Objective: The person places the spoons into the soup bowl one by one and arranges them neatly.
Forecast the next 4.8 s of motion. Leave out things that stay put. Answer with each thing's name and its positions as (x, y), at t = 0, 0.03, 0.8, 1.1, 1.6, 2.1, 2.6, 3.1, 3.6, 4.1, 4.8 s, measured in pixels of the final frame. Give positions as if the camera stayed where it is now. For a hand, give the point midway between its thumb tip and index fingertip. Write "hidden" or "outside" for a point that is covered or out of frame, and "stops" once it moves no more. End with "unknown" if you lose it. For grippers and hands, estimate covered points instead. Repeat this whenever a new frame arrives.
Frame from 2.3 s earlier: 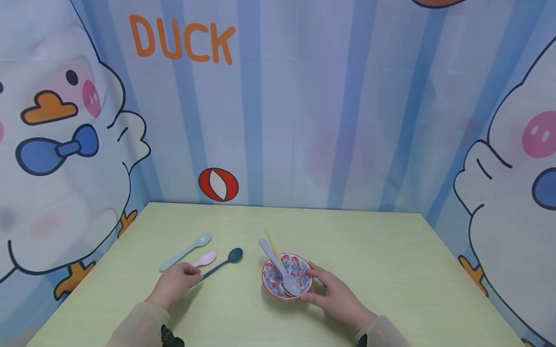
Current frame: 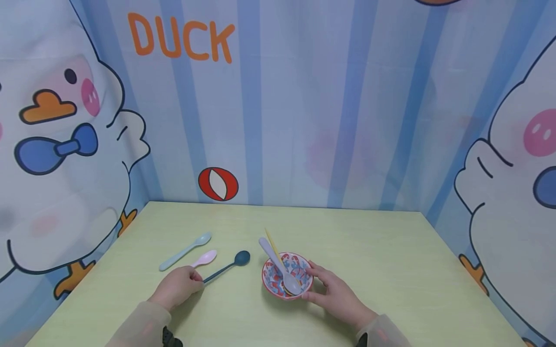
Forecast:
dark teal spoon: (221, 271) (221, 271) (219, 266) (219, 265) (216, 261) (215, 257) (214, 257) (213, 257) (209, 251) (214, 247) (230, 248)
left hand: (208, 277) (208, 277) (206, 269) (206, 266) (206, 258) (206, 251) (205, 247) (203, 247) (199, 241) (201, 237) (215, 238)

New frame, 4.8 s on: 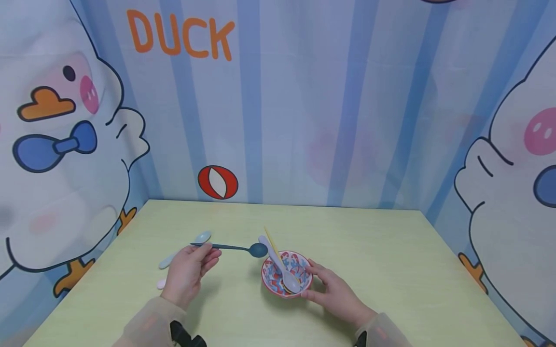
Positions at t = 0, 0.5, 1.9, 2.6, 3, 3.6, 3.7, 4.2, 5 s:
dark teal spoon: (229, 247) (239, 251) (257, 264) (265, 267) (266, 267) (269, 265) stops
left hand: (215, 237) (225, 240) (242, 248) (251, 249) (253, 248) (254, 243) (255, 243) stops

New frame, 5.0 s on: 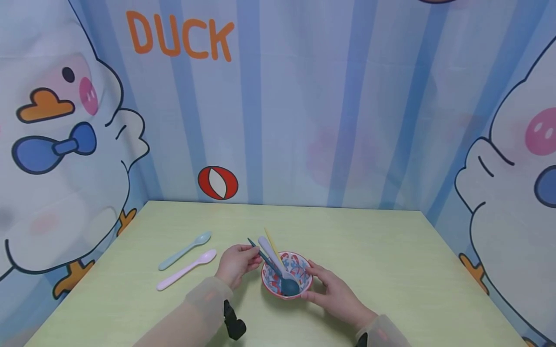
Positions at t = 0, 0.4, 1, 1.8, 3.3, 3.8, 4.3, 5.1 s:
left hand: (258, 242) (255, 244) (234, 246) (208, 246) (186, 254) (183, 267) (181, 271) (183, 274)

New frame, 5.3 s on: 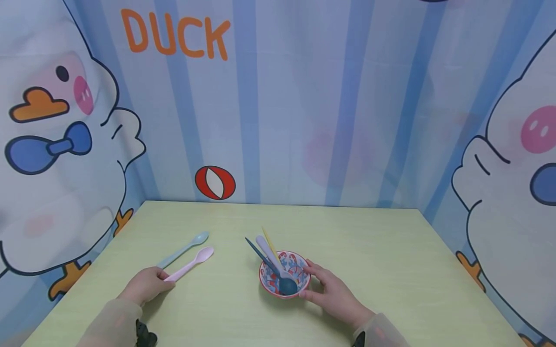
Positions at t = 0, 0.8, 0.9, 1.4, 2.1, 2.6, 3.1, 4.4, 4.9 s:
pink spoon: (185, 268) (182, 264) (182, 263) (182, 258) (182, 255) (183, 255) (185, 252) (213, 248) (227, 253)
left hand: (180, 275) (179, 268) (179, 265) (178, 256) (178, 251) (179, 250) (179, 245) (204, 236) (219, 241)

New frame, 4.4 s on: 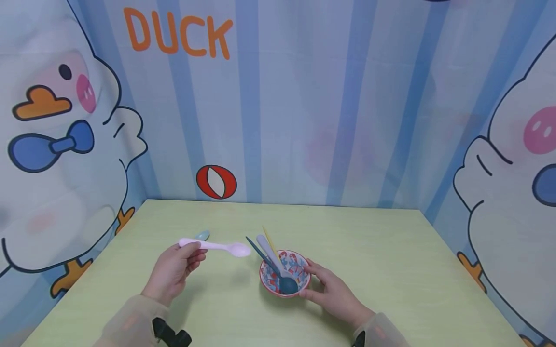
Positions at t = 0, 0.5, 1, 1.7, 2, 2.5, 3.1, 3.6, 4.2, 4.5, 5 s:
pink spoon: (215, 246) (230, 251) (243, 255) (260, 264) (264, 267) (266, 269) stops
left hand: (205, 235) (220, 240) (233, 243) (248, 250) (253, 252) (256, 255) (257, 255) (256, 252) (257, 250) (252, 251) (233, 253)

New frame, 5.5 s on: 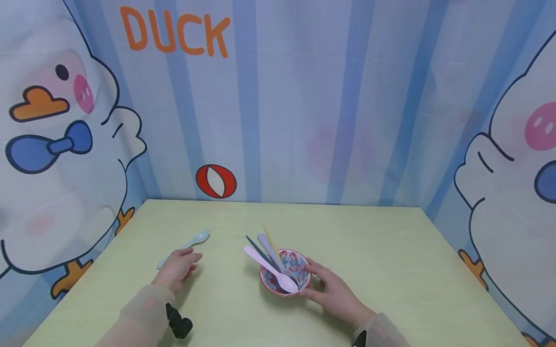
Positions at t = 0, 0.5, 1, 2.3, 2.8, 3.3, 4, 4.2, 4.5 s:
left hand: (203, 246) (181, 244) (177, 248) (181, 259) (181, 259) (180, 258) (177, 252) (175, 250) (173, 248)

